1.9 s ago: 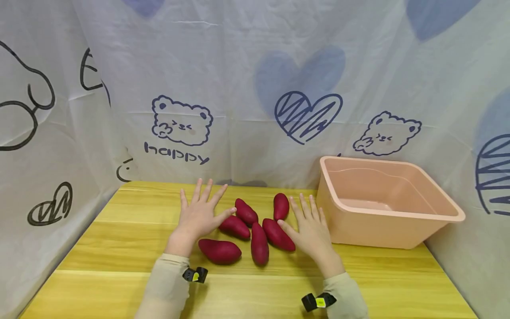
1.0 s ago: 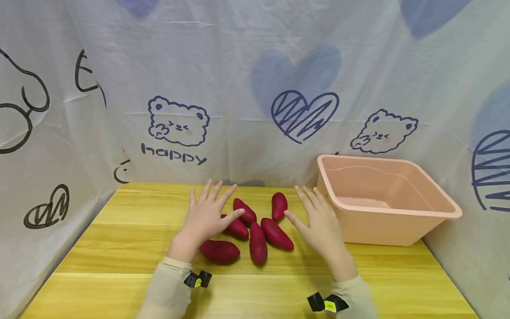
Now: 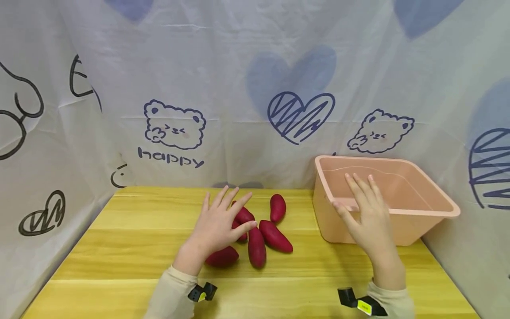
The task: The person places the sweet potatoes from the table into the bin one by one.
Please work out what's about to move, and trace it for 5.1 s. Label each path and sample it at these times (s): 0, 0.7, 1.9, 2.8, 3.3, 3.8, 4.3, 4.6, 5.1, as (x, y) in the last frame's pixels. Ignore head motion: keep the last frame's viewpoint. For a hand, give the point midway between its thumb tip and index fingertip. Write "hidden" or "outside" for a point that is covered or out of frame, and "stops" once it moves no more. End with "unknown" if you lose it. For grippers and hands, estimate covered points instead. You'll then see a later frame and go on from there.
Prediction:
left hand: (252, 206) (259, 213) (267, 229) (244, 244) (237, 255) (233, 254) stops
right hand: (333, 188) (360, 196) (376, 206) stops

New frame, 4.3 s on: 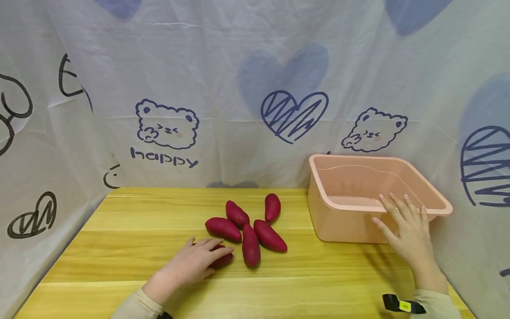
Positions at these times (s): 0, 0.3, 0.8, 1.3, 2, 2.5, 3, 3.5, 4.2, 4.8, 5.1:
purple-red sweet potato: (212, 254) (212, 255) (213, 255) (213, 252) (218, 242) (224, 236) (233, 228) (248, 216) (270, 202) (287, 190) (296, 184)
left hand: (225, 254) (225, 253) (226, 253) (226, 250) (231, 241) (236, 235) (245, 227) (260, 217) (282, 206) (297, 193) (304, 187)

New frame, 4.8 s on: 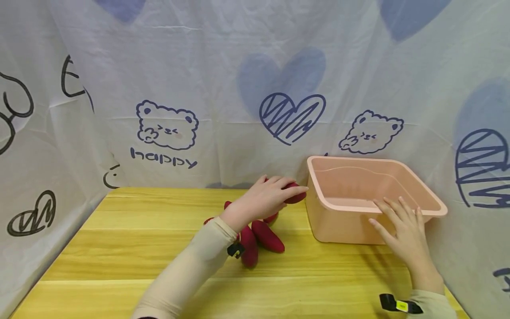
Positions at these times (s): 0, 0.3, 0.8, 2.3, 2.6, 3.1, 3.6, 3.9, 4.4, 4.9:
purple-red sweet potato: (284, 191) (292, 185) (305, 174) (340, 174) (344, 180) (342, 184) hidden hidden hidden hidden
left hand: (294, 194) (301, 188) (314, 177) (345, 176) (348, 182) (345, 185) (345, 185) (345, 186) (343, 182) (330, 181)

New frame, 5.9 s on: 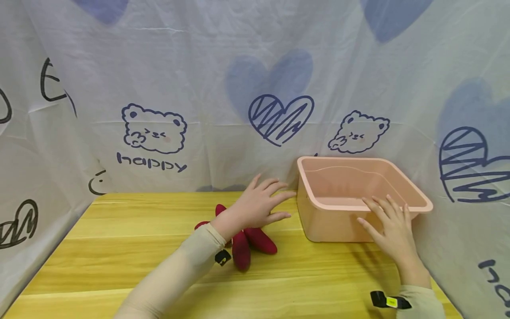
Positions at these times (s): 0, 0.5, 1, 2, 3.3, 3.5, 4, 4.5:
left hand: (289, 202) (269, 215) (252, 225) (232, 231) (225, 235) stops

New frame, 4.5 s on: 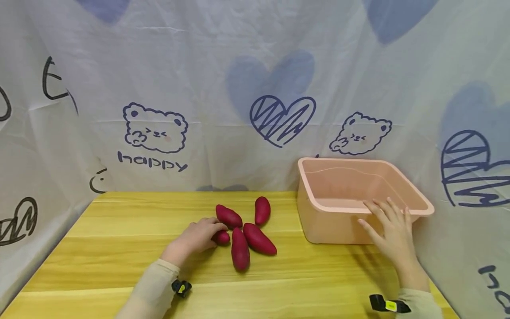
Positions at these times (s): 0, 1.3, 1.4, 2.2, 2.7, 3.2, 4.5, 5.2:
purple-red sweet potato: (211, 235) (210, 228) (210, 228) (213, 228) (221, 221) (235, 208) (295, 182) (320, 179)
left hand: (222, 234) (221, 228) (221, 229) (225, 228) (233, 221) (246, 209) (304, 185) (327, 182)

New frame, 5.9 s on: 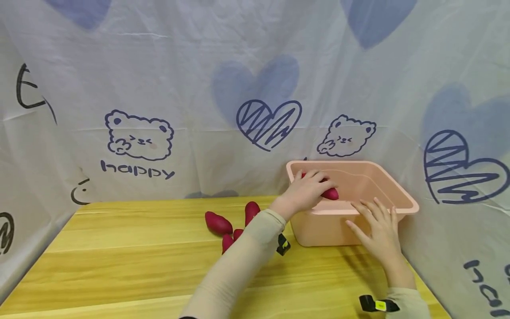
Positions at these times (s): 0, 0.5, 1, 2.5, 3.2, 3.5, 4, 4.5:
left hand: (326, 189) (326, 191) (323, 191) (316, 192) (292, 200) (285, 207) (267, 221) (248, 235)

